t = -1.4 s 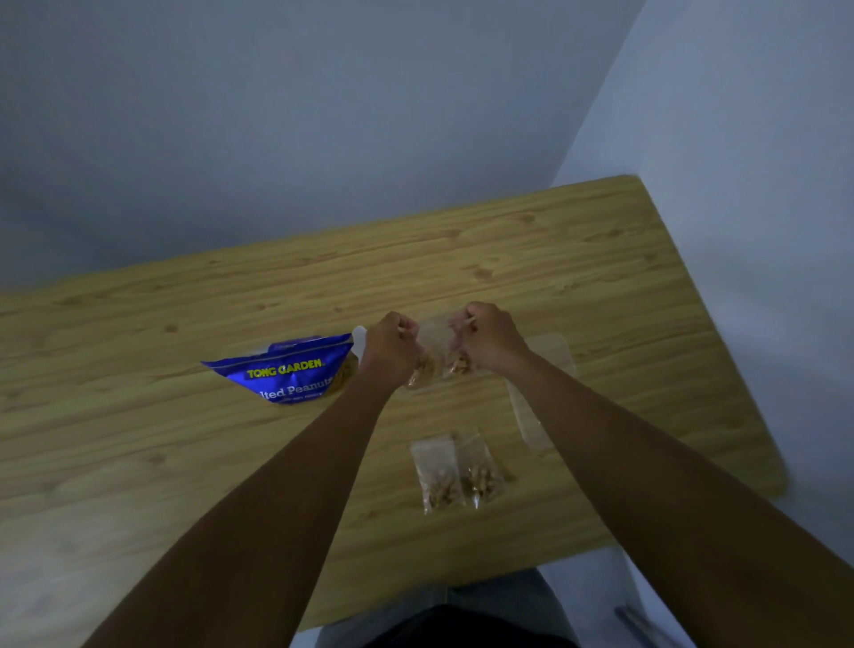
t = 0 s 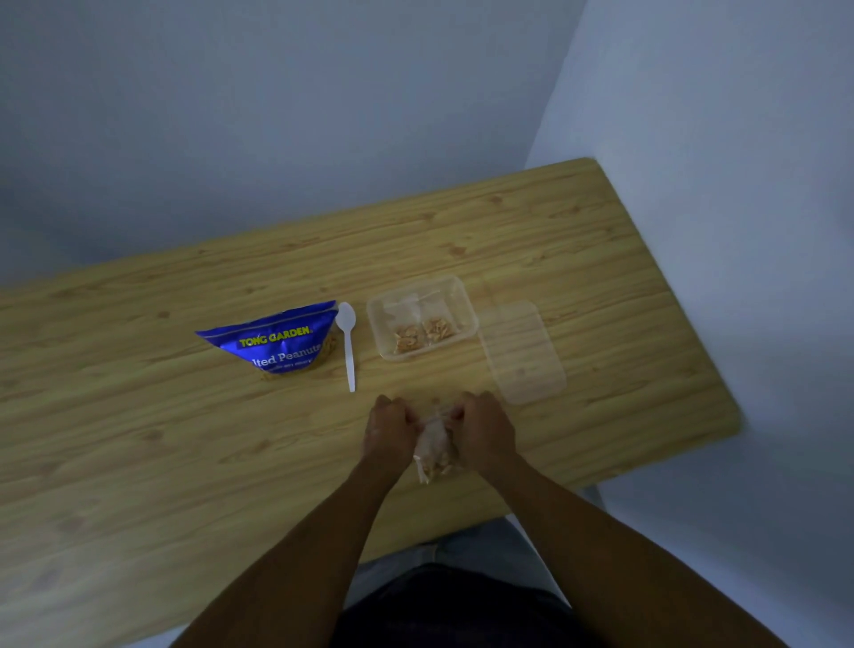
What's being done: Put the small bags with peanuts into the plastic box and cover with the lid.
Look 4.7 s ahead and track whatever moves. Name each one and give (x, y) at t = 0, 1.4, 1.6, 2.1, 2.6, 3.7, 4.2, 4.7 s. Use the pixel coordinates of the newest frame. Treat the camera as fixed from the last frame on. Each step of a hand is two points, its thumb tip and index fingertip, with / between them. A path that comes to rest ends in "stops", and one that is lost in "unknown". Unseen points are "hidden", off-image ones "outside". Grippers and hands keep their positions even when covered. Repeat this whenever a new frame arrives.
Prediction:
small clear bag of peanuts: (426, 453) (374, 460) (372, 456) (388, 411) (403, 304) (406, 297) (401, 313) (401, 313)
small clear bag of peanuts: (446, 444) (415, 475) (417, 468) (449, 420) (457, 308) (432, 299) (439, 312) (439, 312)
left hand: (414, 427)/(415, 426) (357, 436)/(370, 434) (355, 431)/(367, 430) (371, 391)/(385, 391) (385, 281)/(397, 288) (406, 337)/(414, 315) (409, 340)/(408, 328) (389, 368)/(393, 352)
right hand: (459, 416)/(457, 416) (421, 436)/(426, 426) (429, 442)/(422, 432) (445, 406)/(445, 407) (445, 298)/(446, 293) (438, 321)/(433, 314) (492, 324)/(494, 302) (488, 379)/(544, 341)

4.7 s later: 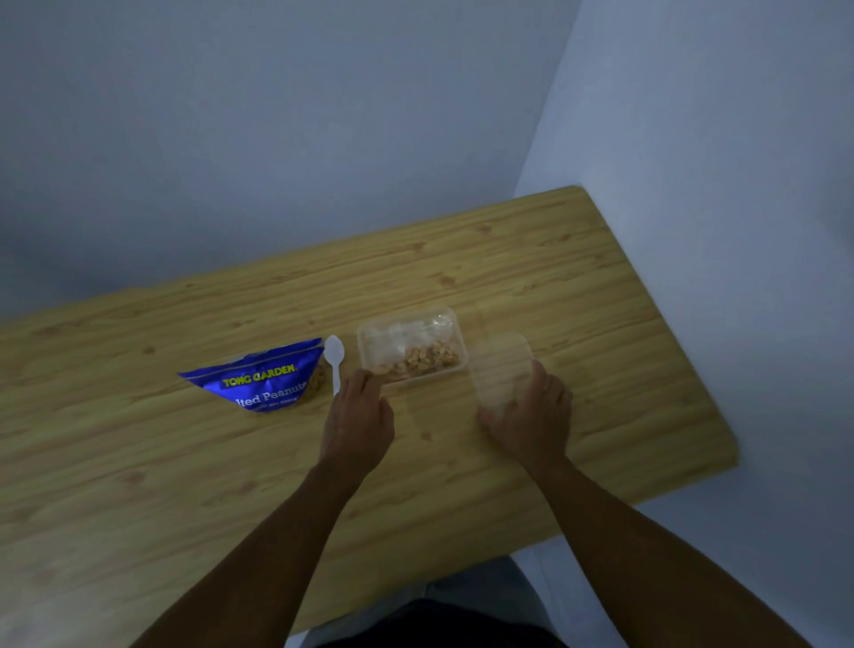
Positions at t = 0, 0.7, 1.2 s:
clear plastic lid: (508, 381) (407, 344) (404, 351)
left hand: (380, 404)/(384, 387) (345, 399)/(350, 373) (363, 375)/(365, 363)
right hand: (481, 412)/(536, 372) (435, 380)/(406, 300) (432, 383)/(396, 314)

